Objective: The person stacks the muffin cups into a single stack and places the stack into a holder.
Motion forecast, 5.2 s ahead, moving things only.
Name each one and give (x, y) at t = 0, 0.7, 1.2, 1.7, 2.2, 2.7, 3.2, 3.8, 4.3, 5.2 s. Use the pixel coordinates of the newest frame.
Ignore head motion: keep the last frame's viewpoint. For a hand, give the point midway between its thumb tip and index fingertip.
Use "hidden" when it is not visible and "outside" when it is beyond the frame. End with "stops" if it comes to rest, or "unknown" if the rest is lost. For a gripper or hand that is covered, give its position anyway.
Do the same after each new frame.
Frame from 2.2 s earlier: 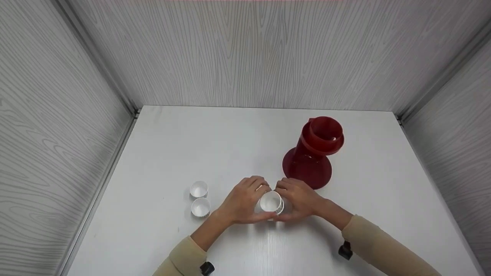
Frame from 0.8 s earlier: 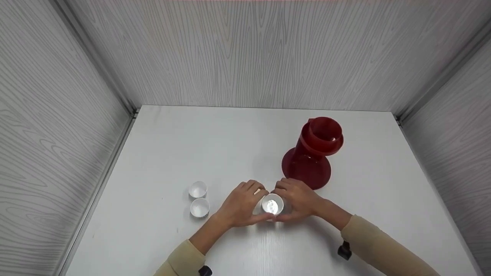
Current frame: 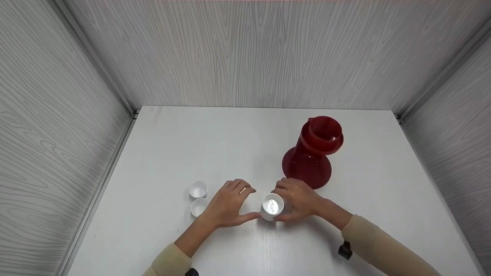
white muffin cup: (198, 190) (198, 190) (198, 190) (198, 190) (198, 190) (198, 190) (199, 190) (200, 190) (201, 189) (209, 188)
left hand: (254, 199) (231, 195) (217, 192) (204, 188) (195, 184) (194, 185) (196, 185) (197, 185) (198, 183) (207, 181)

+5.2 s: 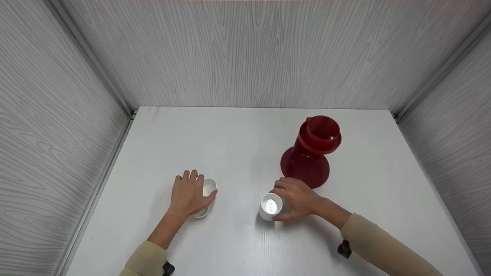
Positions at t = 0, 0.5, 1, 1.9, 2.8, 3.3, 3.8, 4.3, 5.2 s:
white muffin cup: (208, 188) (219, 190) (231, 193) (246, 196) (260, 197) (265, 200) (268, 201) stops
left hand: (205, 181) (216, 183) (227, 187) (246, 191) (259, 192) (263, 196) (265, 196) stops

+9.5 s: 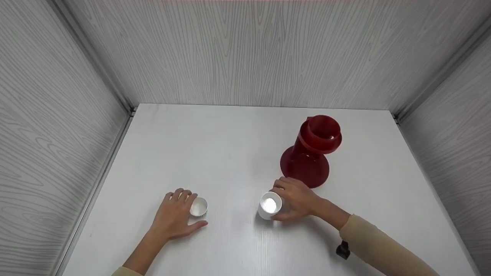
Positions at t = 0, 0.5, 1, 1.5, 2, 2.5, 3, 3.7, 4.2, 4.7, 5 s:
white muffin cup: (199, 207) (198, 209) (199, 211) (202, 210) (209, 207) (219, 206) (226, 201) (240, 198) (251, 198) (259, 198) (263, 200)
left hand: (198, 205) (196, 206) (197, 208) (200, 206) (208, 203) (218, 202) (225, 197) (239, 194) (250, 194) (258, 194) (262, 196)

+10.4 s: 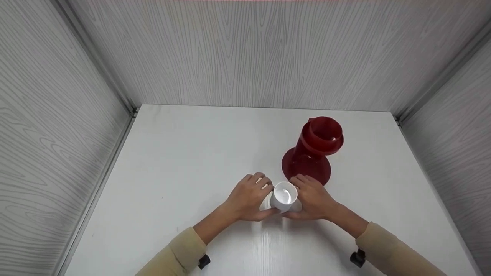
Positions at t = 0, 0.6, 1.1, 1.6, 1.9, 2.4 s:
stack of white muffin cups: (283, 197) (293, 189) (301, 182) (311, 172) (316, 164) (323, 146)
white muffin cup: (285, 194) (294, 185) (304, 179) (313, 169) (319, 161) (326, 143)
left hand: (272, 196) (280, 188) (287, 180) (295, 171) (300, 163) (306, 147)
right hand: (278, 196) (286, 189) (294, 181) (303, 170) (310, 163) (317, 148)

